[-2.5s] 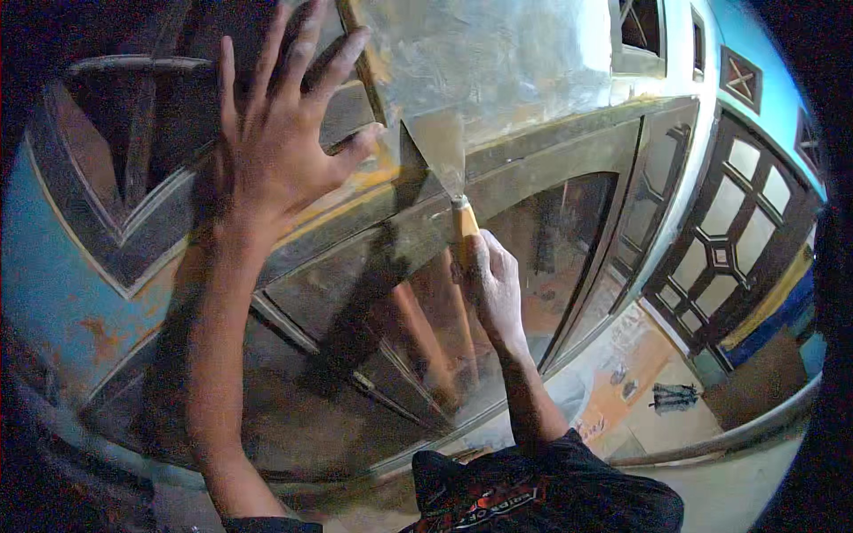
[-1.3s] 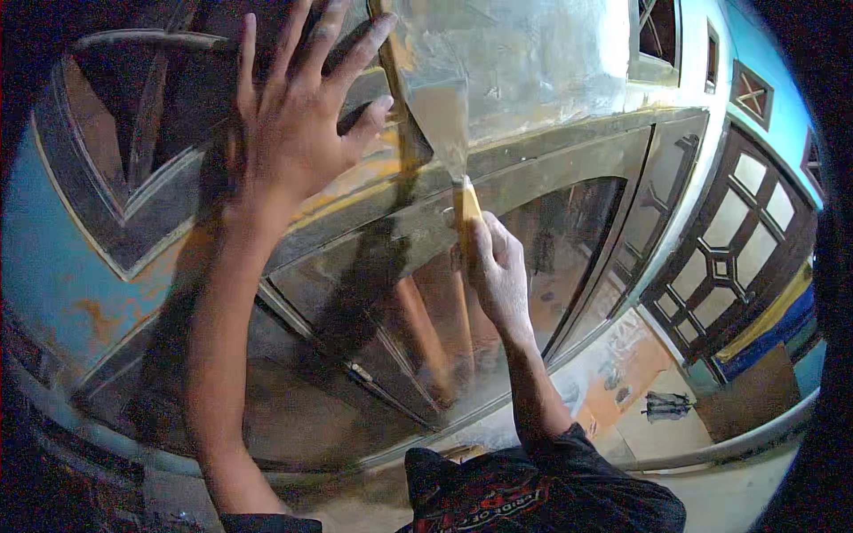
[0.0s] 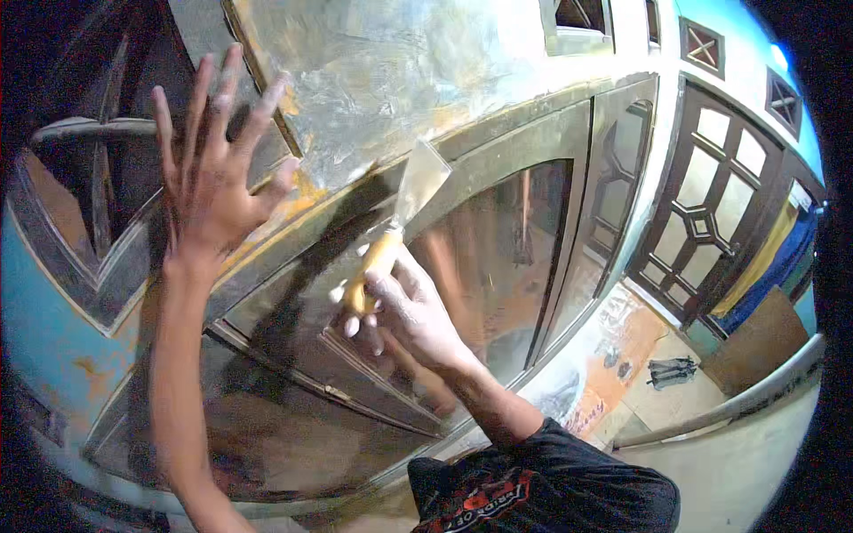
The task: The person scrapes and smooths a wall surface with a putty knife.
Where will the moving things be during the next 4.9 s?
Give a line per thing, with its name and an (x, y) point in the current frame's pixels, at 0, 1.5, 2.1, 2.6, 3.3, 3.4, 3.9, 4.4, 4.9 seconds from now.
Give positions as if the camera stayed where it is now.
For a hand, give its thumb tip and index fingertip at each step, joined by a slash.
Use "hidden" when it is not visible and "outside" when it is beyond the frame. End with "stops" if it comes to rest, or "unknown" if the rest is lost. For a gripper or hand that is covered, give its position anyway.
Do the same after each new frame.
putty knife with yellow handle: (399, 223) (403, 167) (425, 162) (504, 116) (543, 101) (537, 101) (488, 143) (388, 223) (367, 89)
right hand: (368, 267)/(358, 256) (392, 185)/(361, 188) (419, 175)/(388, 180) (503, 126)/(476, 128) (548, 109)/(540, 128) (548, 109)/(540, 126) (498, 171)/(474, 178) (404, 266)/(399, 249) (388, 141)/(390, 167)

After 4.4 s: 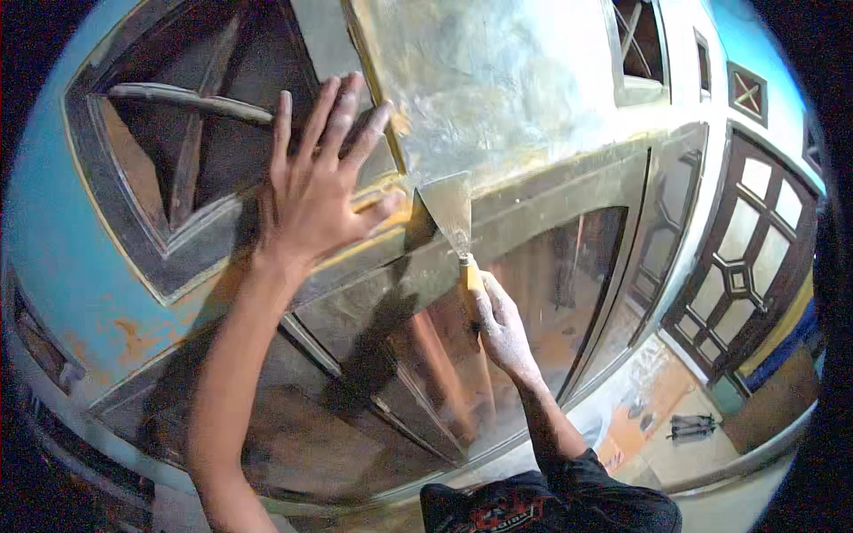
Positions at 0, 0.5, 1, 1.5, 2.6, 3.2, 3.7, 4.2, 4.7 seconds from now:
putty knife with yellow handle: (462, 248) (463, 123) (474, 210) (475, 243) (477, 221) (464, 264) (457, 249) (453, 262) (417, 264)
right hand: (473, 289)/(468, 274) (479, 174)/(474, 198) (486, 246)/(482, 266) (487, 277)/(480, 281) (484, 269)/(477, 258) (474, 302)/(471, 288) (469, 300)/(465, 286) (464, 307)/(460, 295) (427, 315)/(426, 298)

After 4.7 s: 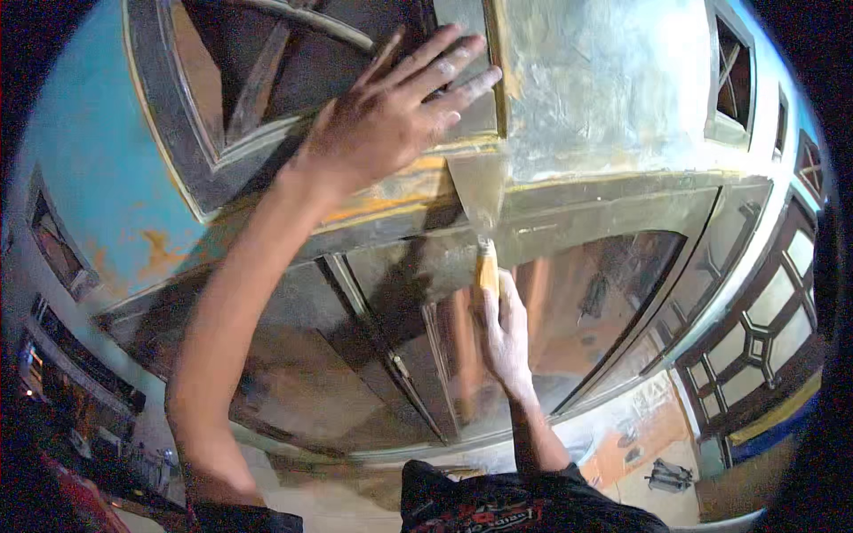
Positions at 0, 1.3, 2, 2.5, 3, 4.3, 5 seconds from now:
putty knife with yellow handle: (485, 235) (501, 231) (490, 227) (529, 263) (547, 174) (528, 230) (527, 196)
left hand: (441, 115)/(492, 74) (457, 174)/(501, 98) (457, 165)/(488, 91) (474, 176)/(504, 93) (494, 176)/(492, 62) (494, 183)/(493, 70) (499, 180)/(508, 82)
right hand: (484, 290)/(486, 272) (473, 278)/(468, 256) (452, 268)/(436, 247) (507, 304)/(505, 283) (552, 224)/(537, 232) (526, 269)/(514, 283) (522, 245)/(510, 259)

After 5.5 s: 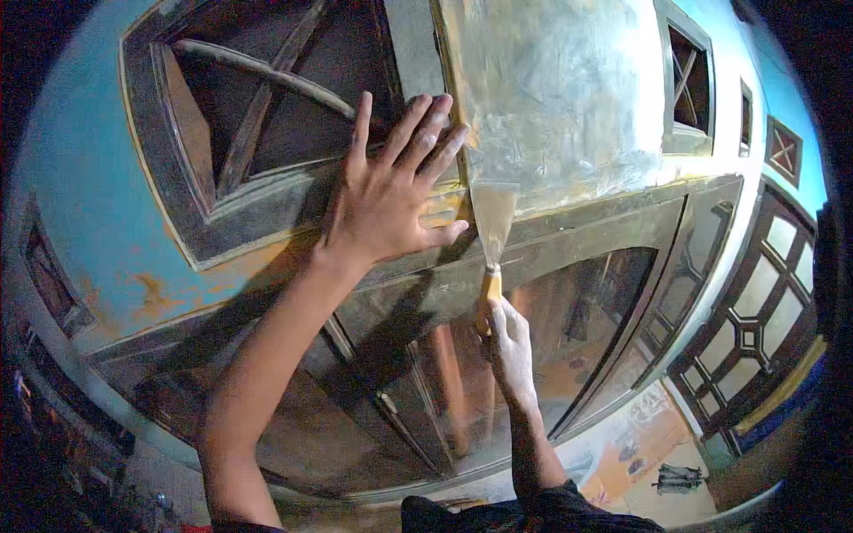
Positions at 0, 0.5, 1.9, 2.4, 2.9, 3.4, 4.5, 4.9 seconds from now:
putty knife with yellow handle: (493, 261) (495, 262) (574, 229) (570, 252) (575, 191) (578, 255) (548, 257) (536, 256)
left hand: (459, 225)/(463, 129) (456, 223)/(460, 125) (447, 219)/(452, 125) (450, 222)/(455, 124) (508, 103)/(518, 9) (488, 98)/(506, 31) (477, 101)/(503, 41) (495, 86)/(501, 32)
right hand: (496, 290)/(481, 304) (494, 296)/(483, 302) (584, 266)/(567, 274) (579, 281)/(563, 295) (587, 241)/(604, 206) (553, 293)/(566, 276) (553, 276)/(543, 268) (540, 281)/(530, 274)

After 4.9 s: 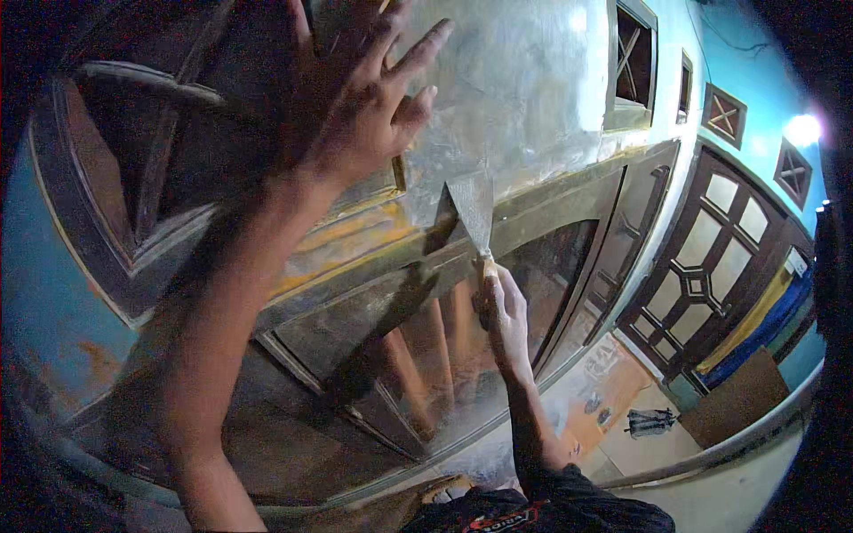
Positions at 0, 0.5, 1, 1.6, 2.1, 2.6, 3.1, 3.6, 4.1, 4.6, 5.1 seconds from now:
putty knife with yellow handle: (482, 247) (464, 277) (472, 243) (441, 290) (444, 273) (439, 304) (386, 299) (384, 319) (384, 305) (389, 280) (394, 297)
left hand: (439, 79)/(454, 20) (438, 89)/(472, 22) (446, 88)/(465, 15) (437, 83)/(454, 12) (432, 89)/(455, 24) (318, 259)/(306, 177) (309, 294)/(284, 195) (311, 293)/(283, 192) (311, 291)/(282, 192) (303, 290)/(272, 196) (303, 288)/(273, 193)
right hand: (490, 272)/(478, 264) (471, 299)/(455, 297) (480, 276)/(464, 272) (440, 314)/(425, 317) (447, 306)/(435, 312) (442, 335)/(430, 333) (390, 332)/(388, 342) (388, 338)/(385, 343) (392, 332)/(391, 348) (396, 312)/(395, 323) (399, 320)/(395, 336)

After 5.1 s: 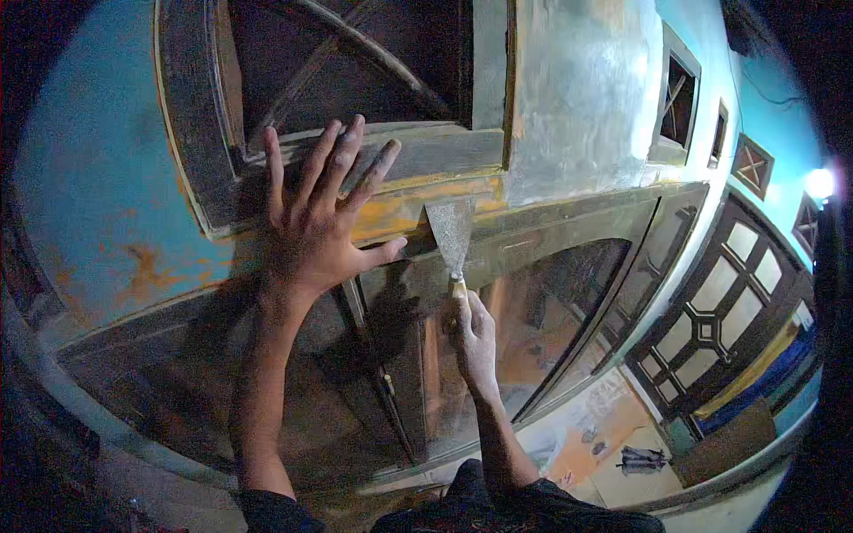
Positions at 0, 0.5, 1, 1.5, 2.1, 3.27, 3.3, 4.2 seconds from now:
putty knife with yellow handle: (454, 269) (464, 252) (471, 269) (479, 256) (473, 273) (464, 277) (463, 275) (493, 267)
right hand: (458, 290)/(447, 306) (469, 280)/(461, 301) (476, 289)/(465, 306) (485, 287)/(471, 304) (478, 297)/(468, 315) (470, 299)/(462, 318) (470, 296)/(463, 315) (504, 288)/(486, 296)

